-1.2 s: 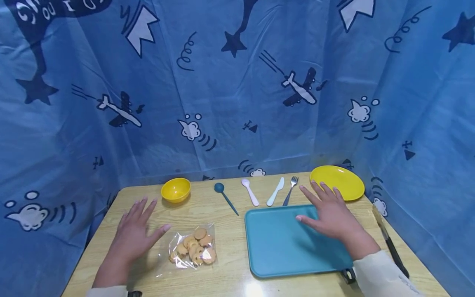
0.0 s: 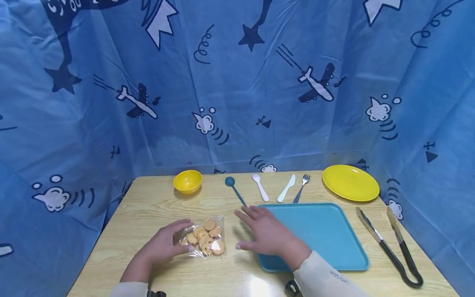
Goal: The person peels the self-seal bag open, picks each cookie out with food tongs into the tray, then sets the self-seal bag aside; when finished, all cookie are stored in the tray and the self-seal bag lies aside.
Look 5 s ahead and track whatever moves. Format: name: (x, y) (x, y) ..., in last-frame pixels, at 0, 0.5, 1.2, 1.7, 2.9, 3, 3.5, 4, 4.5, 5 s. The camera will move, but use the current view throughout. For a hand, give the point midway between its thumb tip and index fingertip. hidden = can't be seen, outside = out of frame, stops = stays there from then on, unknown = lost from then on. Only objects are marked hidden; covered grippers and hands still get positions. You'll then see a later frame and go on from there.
right hand: (236, 223) (224, 235) (222, 247) (228, 243) (228, 229) (230, 228) (234, 228) (230, 229) (228, 233) (229, 235)

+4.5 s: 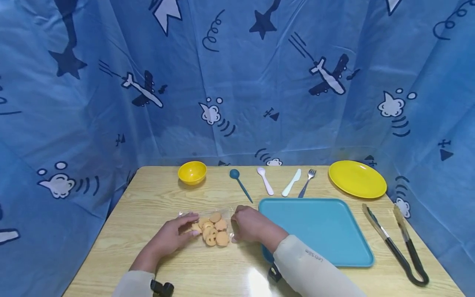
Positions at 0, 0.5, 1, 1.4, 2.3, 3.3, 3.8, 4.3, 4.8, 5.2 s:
metal tongs with black handle: (398, 243) (398, 243) (398, 243) (398, 243) (398, 243) (398, 243) (397, 238) (397, 238) (372, 213) (312, 215)
right hand: (233, 226) (234, 228) (234, 228) (234, 228) (247, 216) (388, 213) (390, 234) (390, 239) (365, 210) (308, 212)

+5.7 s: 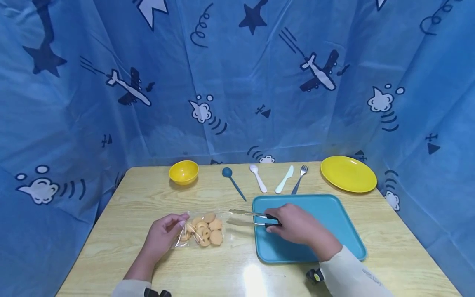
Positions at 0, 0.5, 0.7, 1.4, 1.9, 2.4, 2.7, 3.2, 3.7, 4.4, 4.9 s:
metal tongs with black handle: (266, 220) (252, 222) (250, 223) (256, 222) (288, 217) (304, 218) stops
swirl butter cookie: (215, 224) (215, 224) (214, 224) (220, 222) (250, 211) (267, 210) stops
right hand: (265, 221) (251, 221) (250, 222) (255, 222) (284, 217) (299, 216) (300, 216) (297, 218) stops

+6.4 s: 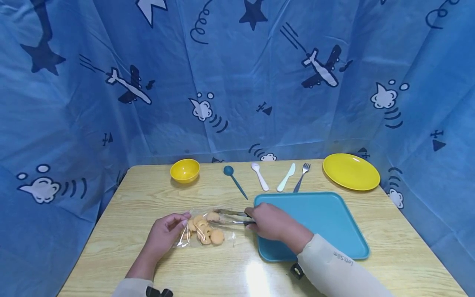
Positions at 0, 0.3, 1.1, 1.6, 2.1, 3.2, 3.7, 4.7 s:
metal tongs with black handle: (246, 219) (251, 219) (319, 219) (318, 220) (314, 218) (259, 226) stops
plain round cookie: (213, 217) (218, 217) (284, 208) stops
round ridged cookie: (217, 237) (217, 237) (217, 237) (217, 237) (217, 237) (217, 237) (217, 237) (224, 225)
right hand: (247, 220) (252, 220) (314, 218) (314, 219) (309, 217) (262, 222) (257, 222) (258, 221)

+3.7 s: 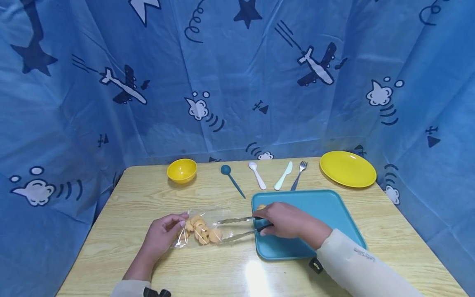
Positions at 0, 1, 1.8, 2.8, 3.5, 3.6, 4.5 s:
metal tongs with black handle: (253, 224) (255, 221) (320, 217) (337, 220) (321, 220) (309, 220) (251, 225)
round ridged cookie: (215, 236) (222, 225) (282, 206) (297, 206) stops
right hand: (255, 221) (255, 219) (314, 217) (332, 219) (317, 220) (305, 219) (250, 221)

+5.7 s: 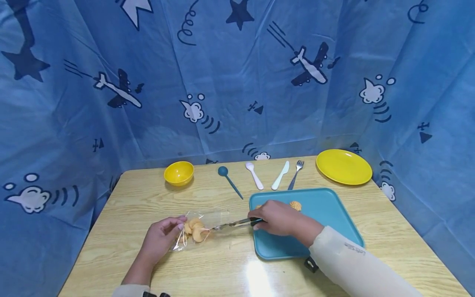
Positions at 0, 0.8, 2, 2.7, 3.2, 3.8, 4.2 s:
metal tongs with black handle: (249, 221) (315, 213) (358, 217) (305, 218) (255, 224) (239, 224) (239, 222)
pretzel-shaped cookie: (207, 233) (270, 207) (313, 207) stops
right hand: (250, 219) (312, 211) (354, 215) (302, 216) (256, 221) (239, 220) (240, 218)

